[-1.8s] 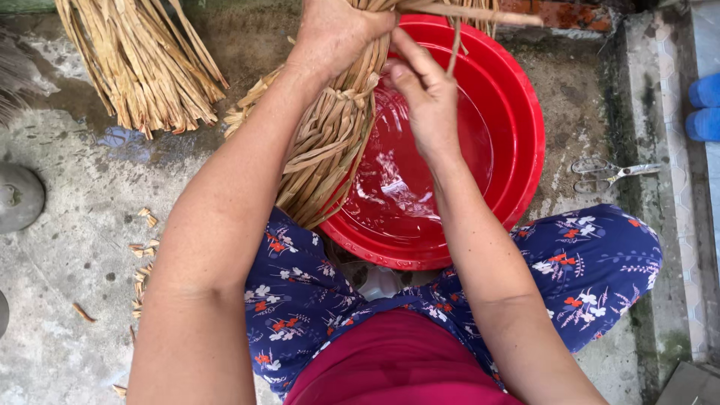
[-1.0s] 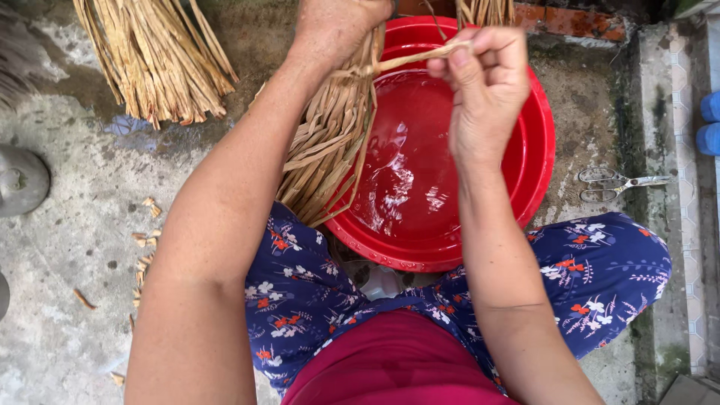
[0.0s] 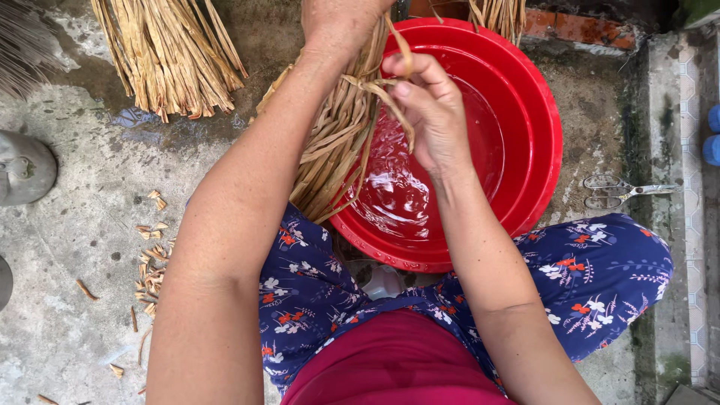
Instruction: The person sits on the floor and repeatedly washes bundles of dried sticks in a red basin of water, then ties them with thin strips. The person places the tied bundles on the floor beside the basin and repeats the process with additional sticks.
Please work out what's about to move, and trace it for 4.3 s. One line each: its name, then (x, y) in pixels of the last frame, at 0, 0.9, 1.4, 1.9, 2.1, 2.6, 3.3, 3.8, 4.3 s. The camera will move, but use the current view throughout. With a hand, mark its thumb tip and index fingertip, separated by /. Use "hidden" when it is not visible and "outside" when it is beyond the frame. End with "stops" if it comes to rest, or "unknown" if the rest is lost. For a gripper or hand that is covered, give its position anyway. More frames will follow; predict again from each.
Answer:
large bundle of dried stalks: (341, 118) (319, 99) (310, 89) (340, 106) (342, 106) (347, 102) (302, 106) (200, 86) hidden
thin dried tying strip: (394, 110) (375, 110) (400, 68) (379, 97) (389, 79) (419, 57) (389, 99) (429, 74) (430, 71)
left hand: outside outside outside outside outside outside/(360, 1) (321, 13)/(306, 15) (164, 15)/(160, 15) unknown
right hand: (400, 87)/(400, 78) (392, 137)/(383, 133) (492, 57)/(519, 19) (363, 113)/(393, 76) (390, 82)/(399, 79) (430, 64)/(415, 80) (416, 90)/(408, 96) (474, 106)/(466, 107) (470, 107)/(461, 106)

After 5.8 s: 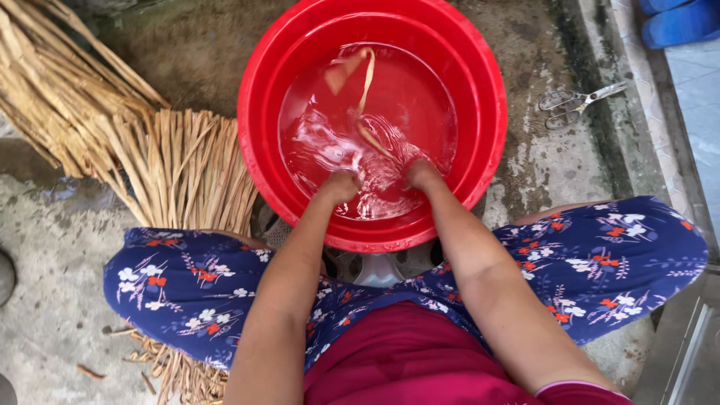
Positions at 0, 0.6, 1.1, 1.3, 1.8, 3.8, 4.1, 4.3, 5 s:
thin dried tying strip: (361, 113) (378, 113) (374, 145) (396, 139) (415, 125) (648, 131) (617, 136) (585, 141) (537, 131)
left hand: (363, 174)/(359, 173) (347, 142)/(362, 149) (294, 117)/(303, 117) (286, 128)/(297, 117) (252, 103)/(263, 98) (371, 108)/(373, 100) (374, 110)/(377, 102) (362, 99)/(365, 91) (87, 151)/(82, 147)
right hand: (403, 183)/(406, 180) (357, 199)/(357, 200) (439, 145)/(428, 152) (488, 139)/(479, 144) (544, 130)/(544, 127) (671, 146)/(687, 137) (655, 146)/(680, 130) (511, 190)/(519, 172) (534, 159)/(530, 146)

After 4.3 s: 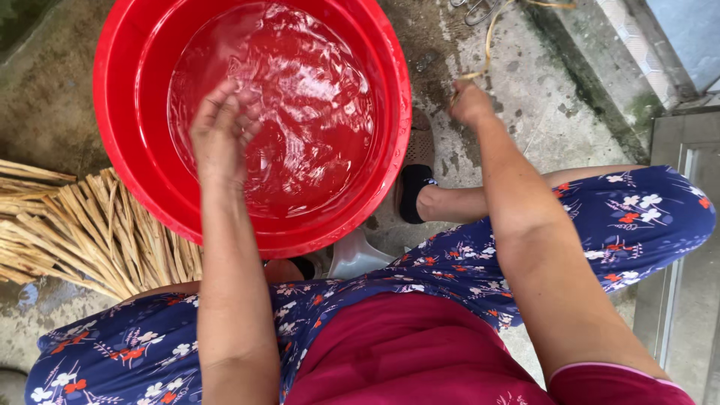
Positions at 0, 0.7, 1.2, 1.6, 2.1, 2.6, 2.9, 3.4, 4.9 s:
thin dried tying strip: (491, 32) (453, 34) stops
small bunch of dried stalks: hidden hidden hidden (111, 217) outside outside (164, 118) (198, 147) (239, 100)
left hand: (228, 94)/(229, 82) (2, 263)/outside (205, 257)/(146, 258) (161, 271)/(136, 268) (55, 304)/(42, 297) (112, 197)/(112, 176) (268, 133)/(269, 84) (173, 197)/(112, 197) (280, 140)/(304, 141)
right hand: (452, 108)/(454, 84) (463, 64)/(454, 51) (363, 31)/(354, 24) (318, 71)/(308, 69) (311, 82)/(301, 79) (299, 58)/(294, 37) (282, 131)/(289, 75) (299, 166)/(300, 147) (291, 135)/(294, 152)

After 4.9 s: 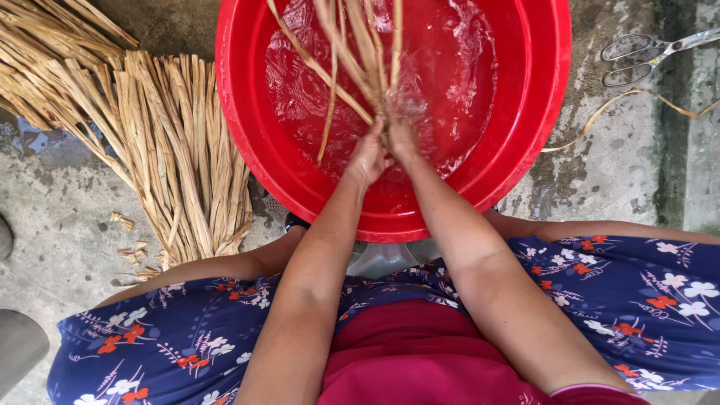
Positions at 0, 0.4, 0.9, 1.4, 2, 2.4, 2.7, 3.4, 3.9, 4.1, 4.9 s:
small bunch of dried stalks: (354, 45) (350, 50) (368, 60) (352, 49) (334, 43) (359, 53) (387, 61) (386, 73) (370, 87) (348, 85) (416, 100)
left hand: (377, 108)/(392, 116) (370, 113)/(384, 125) (372, 99)/(342, 93) (361, 110)/(371, 114) (346, 94)/(362, 100) (377, 119)/(374, 109) (407, 169)/(409, 150) (369, 87)/(395, 88) (391, 97)/(386, 98) (369, 90)/(362, 95) (426, 185)/(427, 173)
right hand: (387, 106)/(376, 123) (373, 116)/(359, 126) (394, 104)/(386, 112) (358, 123)/(365, 113) (351, 119)/(348, 116) (394, 84)/(403, 83) (385, 105)/(394, 104) (380, 90)/(392, 72) (396, 74)/(395, 69) (436, 63)/(451, 40) (402, 98)/(424, 92)

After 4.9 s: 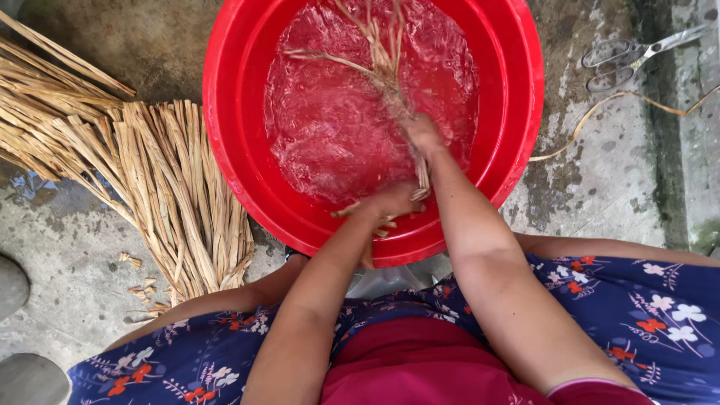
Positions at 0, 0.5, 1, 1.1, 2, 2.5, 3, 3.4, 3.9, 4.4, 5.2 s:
small bunch of dried stalks: (405, 118) (359, 129) (359, 125) (382, 133) (367, 139) (396, 138) (361, 61) (335, 83) (343, 85) (376, 76) (346, 88)
left hand: (422, 200)/(423, 187) (350, 106)/(379, 108) (358, 106)/(369, 107) (383, 116)/(382, 113) (373, 144)/(377, 145) (415, 121)/(422, 127) (324, 29)/(293, 7) (380, 153)/(367, 143) (349, 105)/(354, 124) (325, 127)/(322, 130) (370, 141)/(360, 131)
right hand: (391, 118)/(413, 109) (357, 117)/(362, 93) (352, 112)/(355, 90) (383, 99)/(389, 95) (410, 60)/(404, 68) (439, 44)/(423, 44) (367, 87)/(380, 47) (378, 120)/(382, 119) (363, 130)/(364, 111) (413, 113)/(416, 102) (378, 127)/(381, 124)

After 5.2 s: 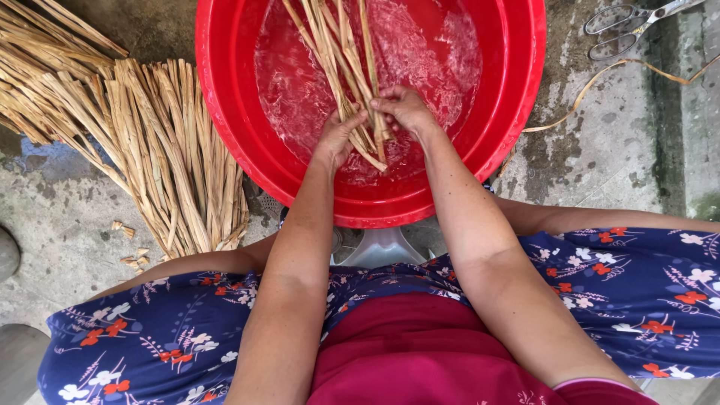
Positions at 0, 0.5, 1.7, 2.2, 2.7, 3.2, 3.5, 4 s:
small bunch of dried stalks: (343, 62) (347, 66) (327, 39) (308, 45) (326, 53) (331, 47) (358, 52) (360, 75)
left hand: (367, 117)/(357, 108) (367, 131)/(349, 128) (334, 99)/(358, 108) (321, 76)/(346, 87) (359, 122)/(350, 126) (361, 129)/(361, 135) (379, 156)/(369, 158) (278, 150)/(277, 129)
right hand: (375, 103)/(378, 100) (374, 138)/(382, 123) (340, 117)/(339, 111) (336, 116)/(334, 112) (357, 135)/(352, 129) (389, 86)/(392, 85) (353, 93)/(349, 100) (467, 37)/(438, 48)

